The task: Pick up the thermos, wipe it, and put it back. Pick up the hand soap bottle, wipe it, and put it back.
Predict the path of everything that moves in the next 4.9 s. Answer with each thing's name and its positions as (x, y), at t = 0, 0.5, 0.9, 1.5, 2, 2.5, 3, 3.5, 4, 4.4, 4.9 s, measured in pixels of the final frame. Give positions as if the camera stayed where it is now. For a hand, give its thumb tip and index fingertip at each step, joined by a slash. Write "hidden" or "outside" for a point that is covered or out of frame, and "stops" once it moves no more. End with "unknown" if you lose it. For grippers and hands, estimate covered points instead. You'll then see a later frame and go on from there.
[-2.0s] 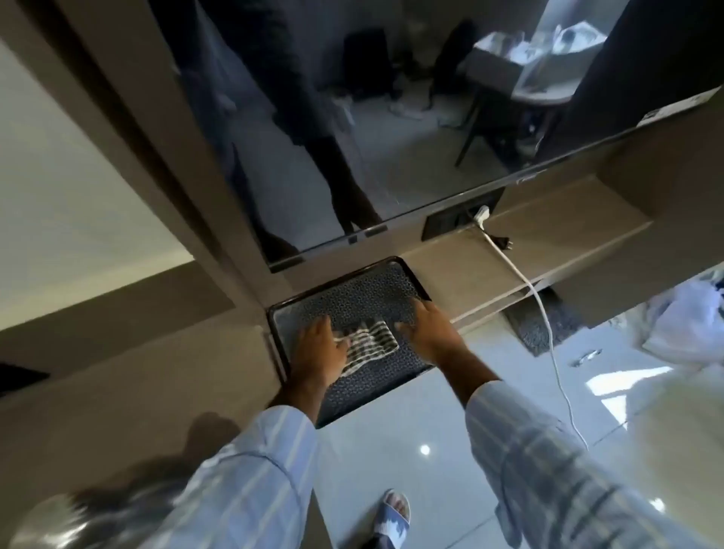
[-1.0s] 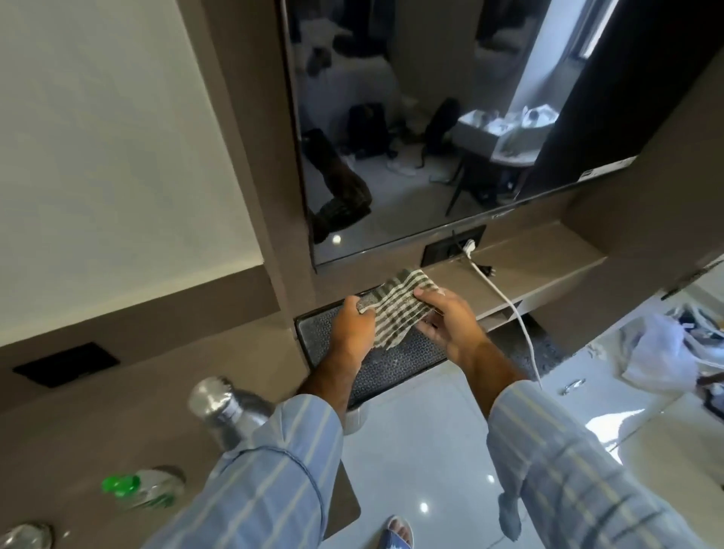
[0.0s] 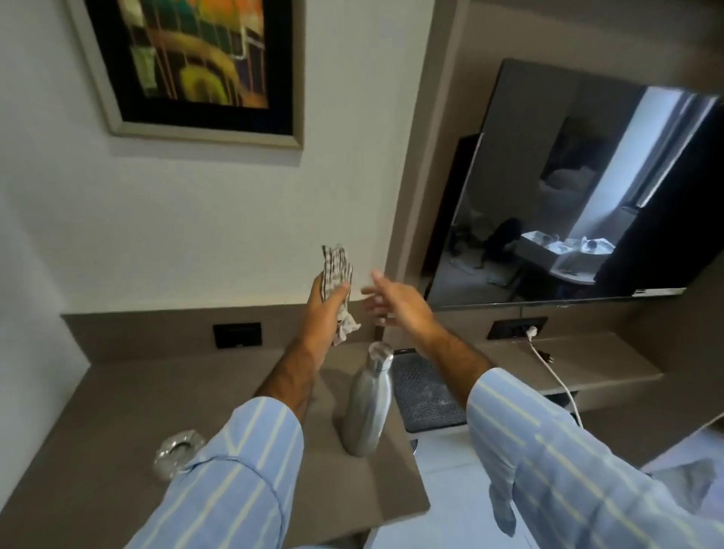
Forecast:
checkered rag: (337, 289) (362, 368) (367, 357) (373, 359) (351, 381) (349, 397) (351, 386) (279, 367) (237, 400) (287, 392) (287, 376)
steel thermos: (369, 402) (385, 385) (391, 376) (393, 377) (376, 382) (376, 388) (375, 394) (368, 401) (374, 389) stops
left hand: (348, 285)/(343, 277) (362, 369)/(355, 367) (369, 351)/(374, 357) (370, 370)/(364, 373) (351, 386)/(346, 379) (352, 401)/(348, 397) (345, 383)/(353, 386) (263, 365)/(278, 362) (230, 385)/(244, 392) (286, 391)/(284, 389) (287, 371)/(287, 363)
right hand: (373, 270)/(360, 296) (380, 334)/(371, 330) (392, 331)/(379, 324) (387, 333)/(375, 317) (372, 342)/(364, 321) (376, 346)/(368, 323) (376, 345)/(364, 324) (359, 344)/(365, 330) (298, 429)/(304, 417) (289, 434)/(286, 440) (282, 419)/(285, 412)

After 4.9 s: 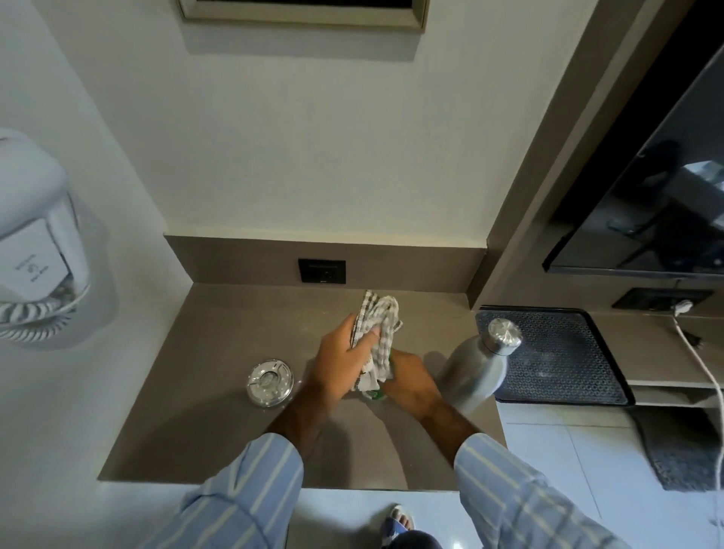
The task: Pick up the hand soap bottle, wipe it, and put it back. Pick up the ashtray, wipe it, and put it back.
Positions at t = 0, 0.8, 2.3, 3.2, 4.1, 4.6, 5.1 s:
checkered rag: (377, 337) (355, 301) (390, 397) (316, 456) (230, 391) (250, 382) (258, 310)
hand soap bottle with green pump: (379, 387) (375, 305) (390, 320) (375, 372) (353, 373) stops
round metal ashtray: (271, 383) (271, 383) (271, 383) (271, 383) (271, 383) (281, 381) (267, 354)
left hand: (377, 332)/(377, 323) (359, 295)/(375, 297) (374, 405)/(376, 397) (300, 458)/(310, 445) (230, 385)/(226, 386) (255, 376)/(258, 373) (254, 319)/(260, 317)
right hand: (368, 380)/(370, 370) (377, 288)/(375, 296) (385, 319)/(398, 297) (361, 393)/(374, 362) (303, 386)/(298, 385) (293, 356)/(275, 370) (272, 321)/(260, 320)

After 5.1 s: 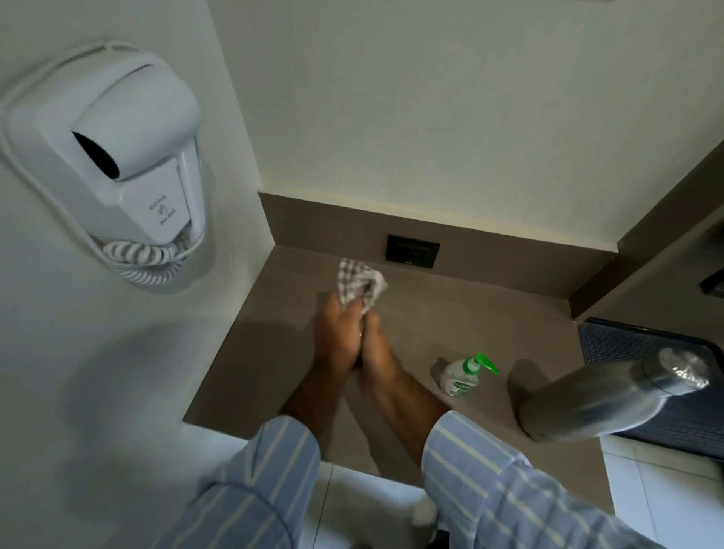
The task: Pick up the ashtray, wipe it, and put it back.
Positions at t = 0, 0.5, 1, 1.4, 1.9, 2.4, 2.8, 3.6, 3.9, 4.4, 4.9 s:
checkered rag: (360, 285) (373, 280) (358, 284) (348, 296) (298, 362) (357, 312) (384, 360) (335, 418) (318, 393) (362, 439) (380, 395)
round metal ashtray: (361, 334) (369, 328) (379, 320) (370, 330) (421, 292) (433, 295) (432, 299) (370, 364) (364, 353) stops
left hand: (357, 295)/(359, 294) (373, 306)/(381, 300) (365, 300)/(373, 290) (351, 307)/(357, 302) (307, 362)/(290, 355) (353, 333)/(352, 317) (365, 365)/(383, 352) (324, 428)/(334, 418) (313, 402)/(320, 391) (333, 461)/(356, 438) (355, 401)/(371, 375)
right hand: (374, 300)/(358, 297) (378, 298)/(348, 305) (381, 277)/(346, 294) (374, 291)/(337, 307) (435, 257)/(404, 278) (454, 265)/(415, 280) (451, 272)/(414, 286) (377, 355)/(377, 360) (371, 346)/(371, 359) (371, 351)/(378, 361) (362, 369)/(367, 377)

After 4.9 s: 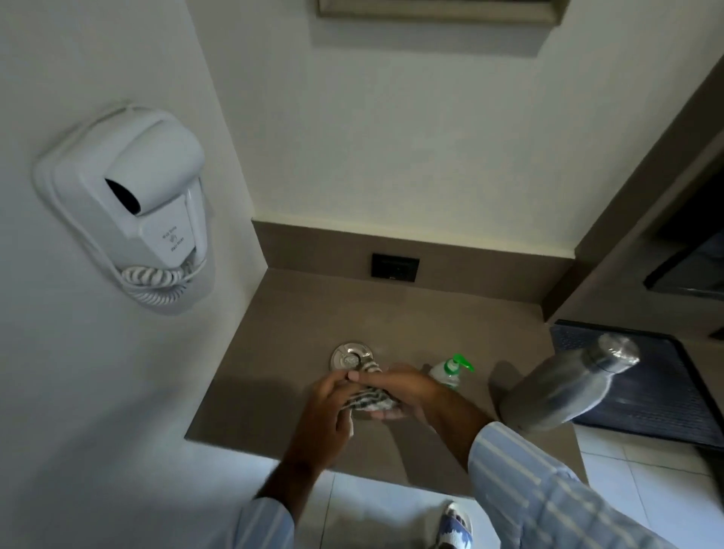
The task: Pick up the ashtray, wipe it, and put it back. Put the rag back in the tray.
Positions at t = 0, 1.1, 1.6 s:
checkered rag: (369, 394) outside (639, 383)
left hand: (347, 401)/(360, 377) outside (630, 375)/(600, 374)
right hand: (351, 370)/(356, 379) outside (676, 390)/(672, 395)

